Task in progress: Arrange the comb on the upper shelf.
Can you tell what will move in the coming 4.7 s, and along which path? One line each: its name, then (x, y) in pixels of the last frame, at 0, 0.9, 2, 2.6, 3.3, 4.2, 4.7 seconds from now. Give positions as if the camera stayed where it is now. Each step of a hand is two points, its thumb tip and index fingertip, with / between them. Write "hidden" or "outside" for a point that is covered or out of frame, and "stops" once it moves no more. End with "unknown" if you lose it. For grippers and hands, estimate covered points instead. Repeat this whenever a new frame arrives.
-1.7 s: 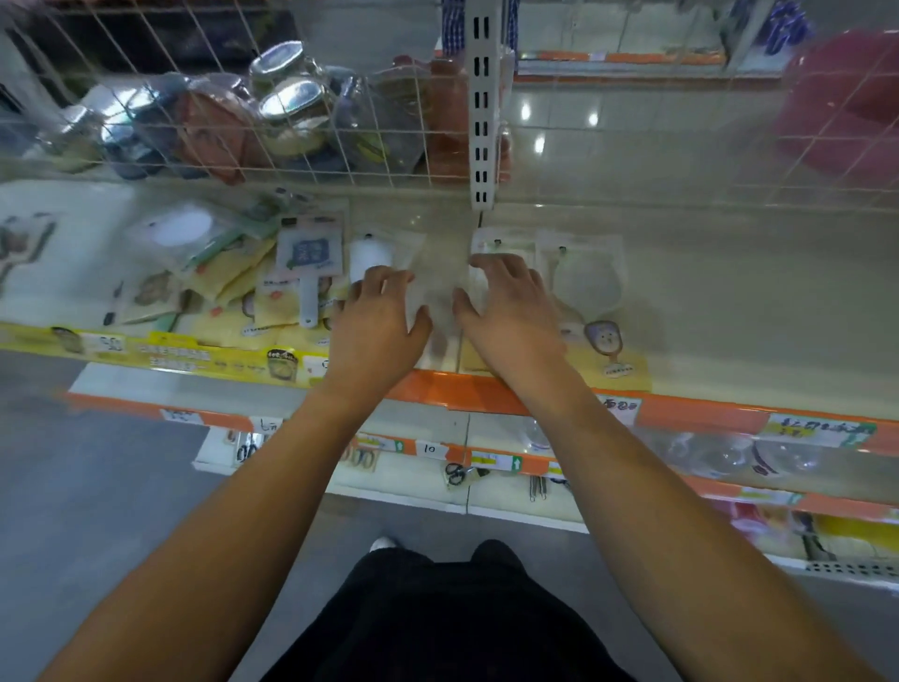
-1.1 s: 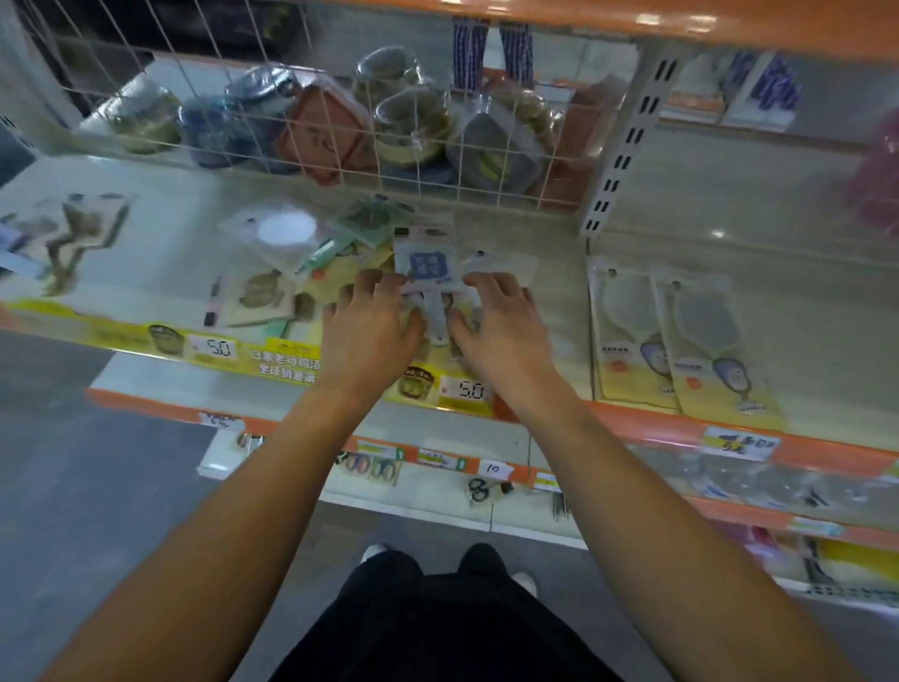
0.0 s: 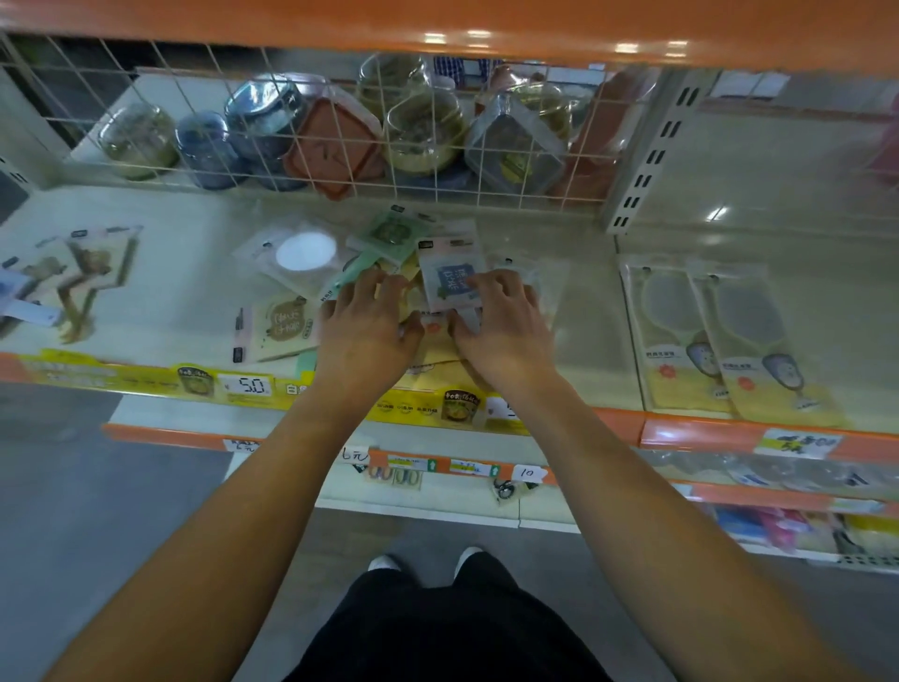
blue square hand mirror in packaging: (455, 278) (452, 270) (277, 276) (83, 299) (68, 268) (71, 239) (72, 242)
left hand: (414, 318)/(398, 292) (397, 303)/(387, 273) (216, 325)/(196, 297) outside outside outside (50, 271)/(48, 244)
right hand: (453, 311)/(470, 273) (449, 310)/(449, 275) (255, 324)/(269, 288) (38, 345)/(65, 312) (26, 308)/(46, 275) (19, 268)/(49, 248) (62, 256)/(87, 226)

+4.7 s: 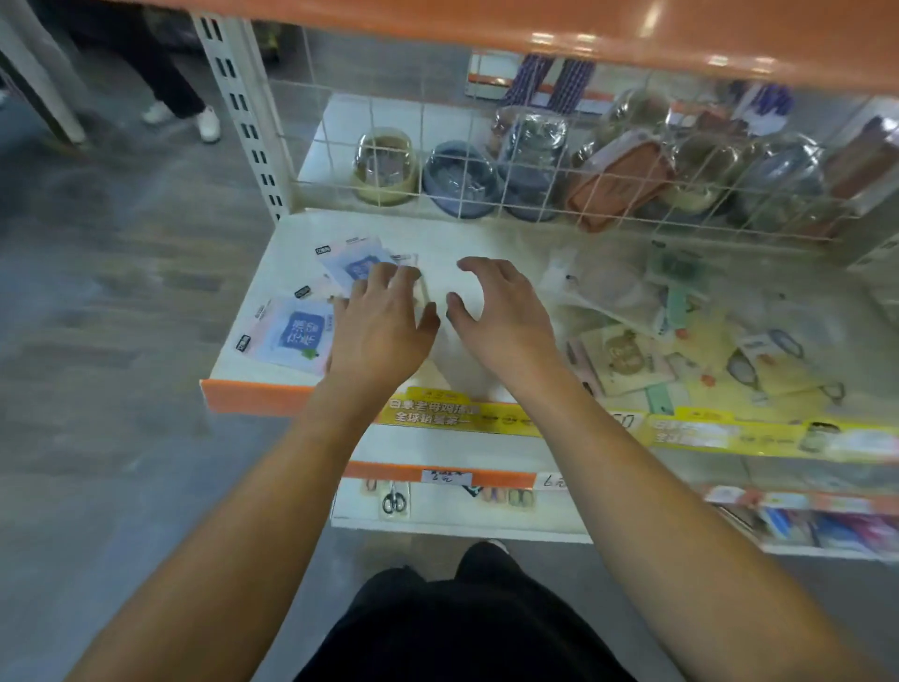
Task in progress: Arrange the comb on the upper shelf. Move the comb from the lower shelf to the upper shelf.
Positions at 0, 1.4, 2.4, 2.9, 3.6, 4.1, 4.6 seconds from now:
green square hand mirror in packaging: (678, 270) (678, 270) (684, 281) (722, 302) (562, 312) (413, 304) (325, 275)
left hand: (430, 307)/(411, 278) (689, 327)/(666, 294) (662, 307)/(647, 281) (701, 326)/(683, 294) (542, 364)/(510, 333) (368, 358)/(340, 335) (265, 353)/(241, 333)
right hand: (454, 293)/(462, 261) (703, 324)/(709, 293) (679, 304)/(695, 295) (729, 331)/(743, 308) (588, 354)/(584, 315) (417, 350)/(423, 306) (308, 312)/(325, 282)

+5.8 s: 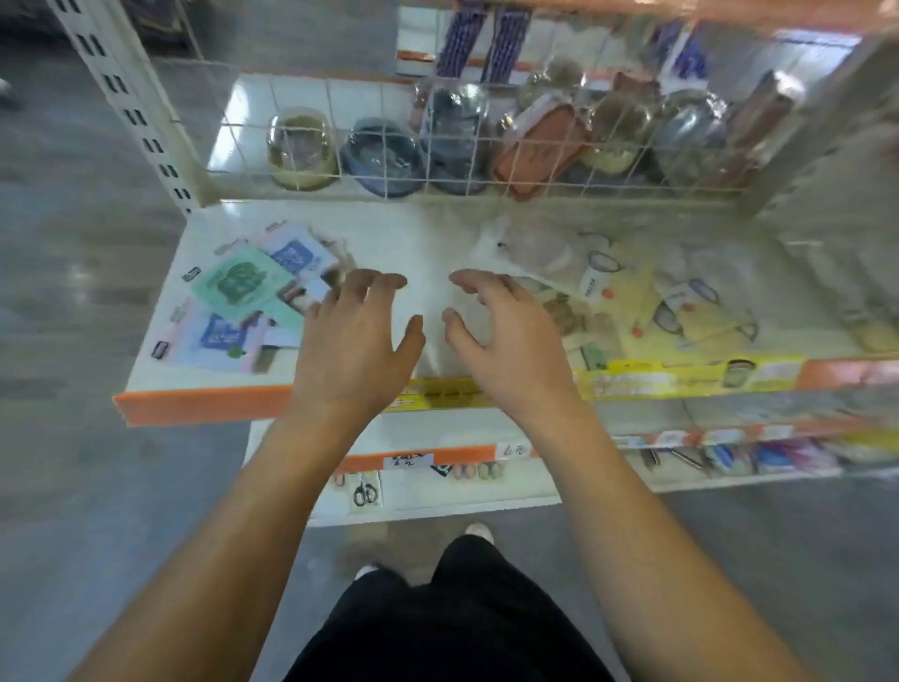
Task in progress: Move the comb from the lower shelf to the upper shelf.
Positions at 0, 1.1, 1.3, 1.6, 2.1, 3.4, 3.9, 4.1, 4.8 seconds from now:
oval hand mirror in clear and yellow bag: (576, 267) (576, 267) (576, 267) (576, 267) (565, 259) (836, 306) outside outside (896, 271)
left hand: (415, 318)/(398, 283) (622, 325)/(597, 294) (586, 311)/(558, 279) (567, 303)/(546, 273) (553, 286)/(530, 260) (772, 331)/(761, 299) outside outside (853, 292)/(829, 269)
right hand: (449, 311)/(453, 276) (662, 321)/(658, 284) (622, 302)/(621, 264) (587, 294)/(588, 255) (560, 285)/(550, 255) (839, 328)/(849, 310) outside outside (896, 272)/outside

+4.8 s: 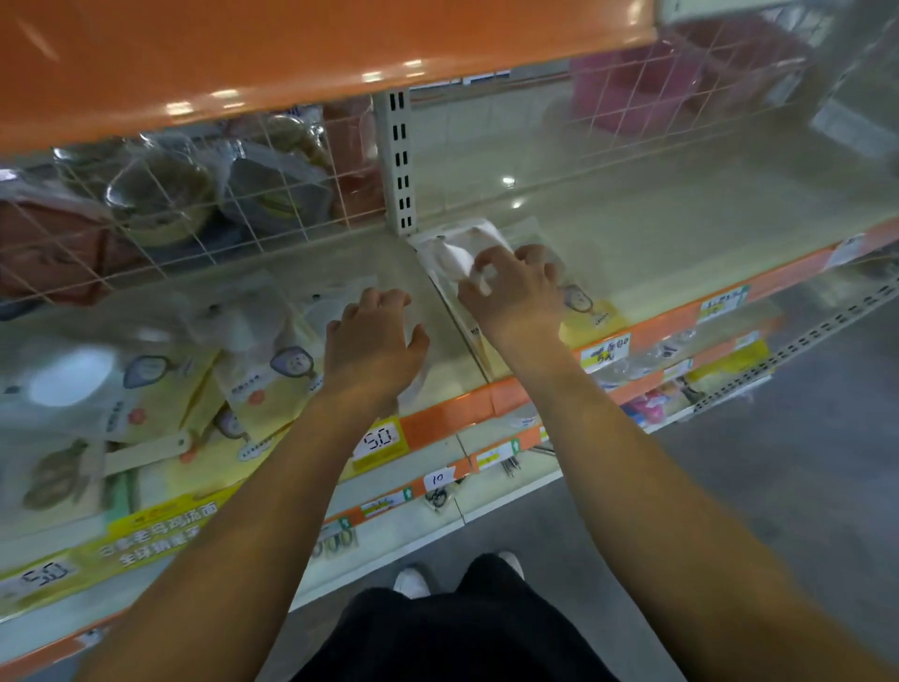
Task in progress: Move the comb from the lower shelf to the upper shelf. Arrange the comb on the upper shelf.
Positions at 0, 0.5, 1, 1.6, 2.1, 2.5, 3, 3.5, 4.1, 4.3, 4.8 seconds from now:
oval hand mirror in clear and yellow bag: (485, 274) (471, 286) (475, 293) stops
pale green oval mirror in clear and yellow bag: (110, 384) (110, 384) (110, 384) (110, 384) (110, 384) (110, 384) (110, 384) (94, 378) (66, 396) (64, 392) (168, 355)
left hand: (421, 323)/(405, 297) (419, 316)/(399, 296) (424, 306)/(395, 285) (263, 429)/(225, 418) (101, 475)/(65, 456) (22, 506)/outside outside outside outside outside (74, 436)/(58, 403)
right hand: (468, 282)/(480, 270) (447, 309)/(465, 285) (449, 294)/(452, 253) (287, 384)/(276, 345) (139, 440)/(140, 389) (55, 464)/(58, 414) (15, 484)/(3, 441) (48, 438)/(47, 393) (34, 428)/(32, 395) (44, 435)/(29, 399) (124, 405)/(139, 356)

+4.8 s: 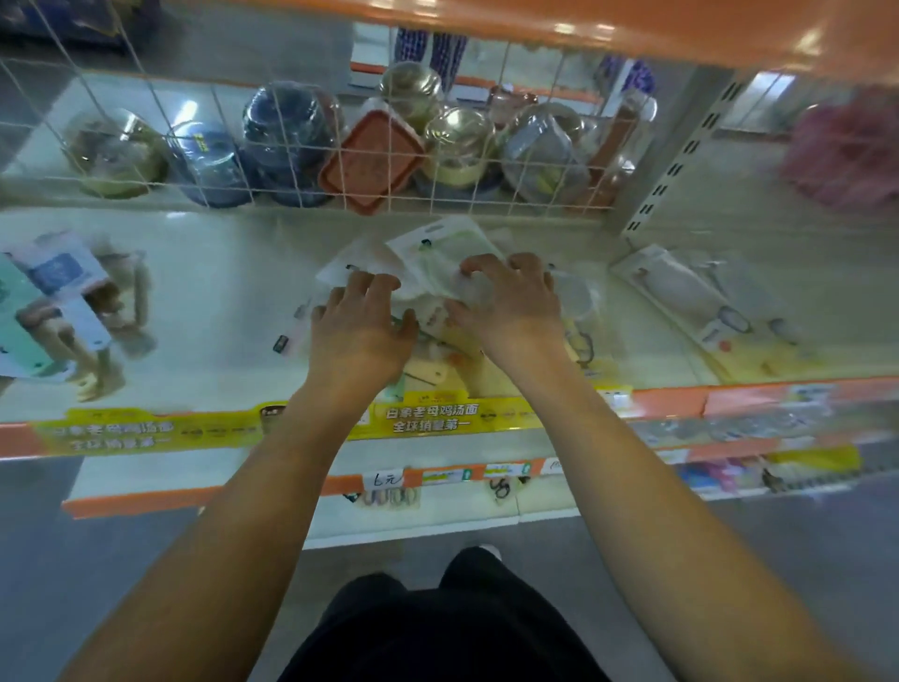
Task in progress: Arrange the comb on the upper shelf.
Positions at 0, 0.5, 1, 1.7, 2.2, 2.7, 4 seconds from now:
pale green oval mirror in clear and yellow bag: (461, 274) (589, 299) (695, 327) (743, 317) (741, 305) (722, 298) (735, 302)
left hand: (410, 312)/(394, 282) (533, 332)/(522, 300) (683, 360)/(666, 328) (730, 337)/(711, 311) (732, 329)/(712, 305) (739, 322)/(715, 296) (498, 362)/(468, 337)
right hand: (449, 300)/(465, 266) (573, 320)/(599, 298) (715, 357)/(735, 331) (764, 337)/(783, 318) (756, 312)/(775, 294) (740, 314)/(755, 297) (529, 329)/(529, 297)

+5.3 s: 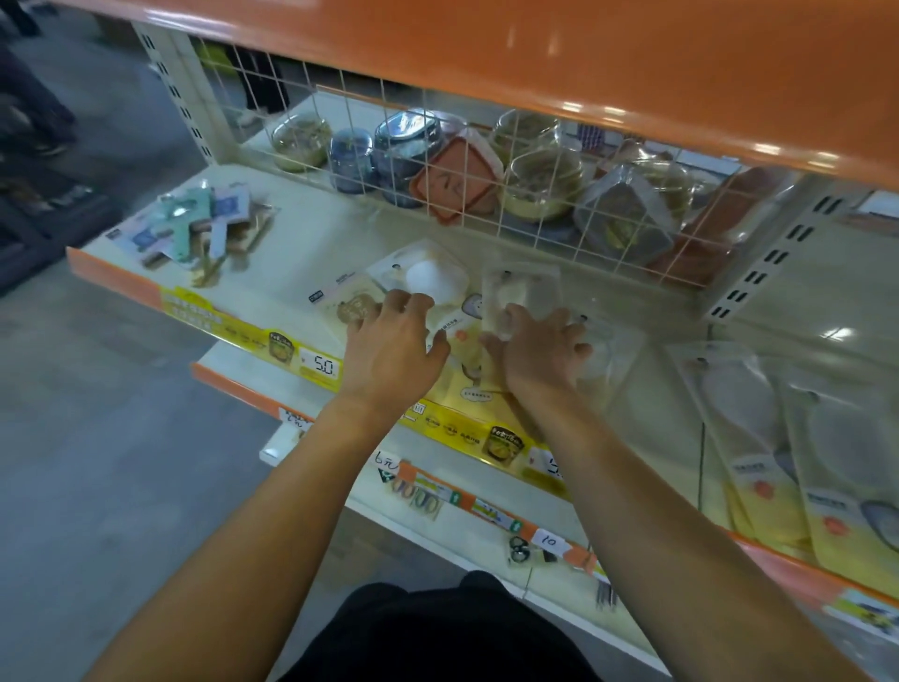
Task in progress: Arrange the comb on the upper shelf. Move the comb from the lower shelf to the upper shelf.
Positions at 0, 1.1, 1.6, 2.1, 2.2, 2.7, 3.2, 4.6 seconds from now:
cream oval mirror in clear and yellow bag: (520, 312) (486, 312) (393, 300) (370, 281) (379, 282) (493, 328) (694, 416) (739, 418)
left hand: (440, 331)/(426, 303) (438, 333)/(422, 305) (350, 328)/(334, 306) (310, 298)/(307, 275) (318, 301)/(318, 278) (420, 341)/(428, 313) (613, 422)/(618, 386) (673, 395)/(668, 363)
right hand: (486, 329)/(510, 317) (481, 335)/(485, 312) (390, 315)/(393, 290) (351, 294)/(364, 269) (360, 297)/(376, 274) (460, 349)/(492, 331) (665, 439)/(693, 414) (705, 413)/(764, 395)

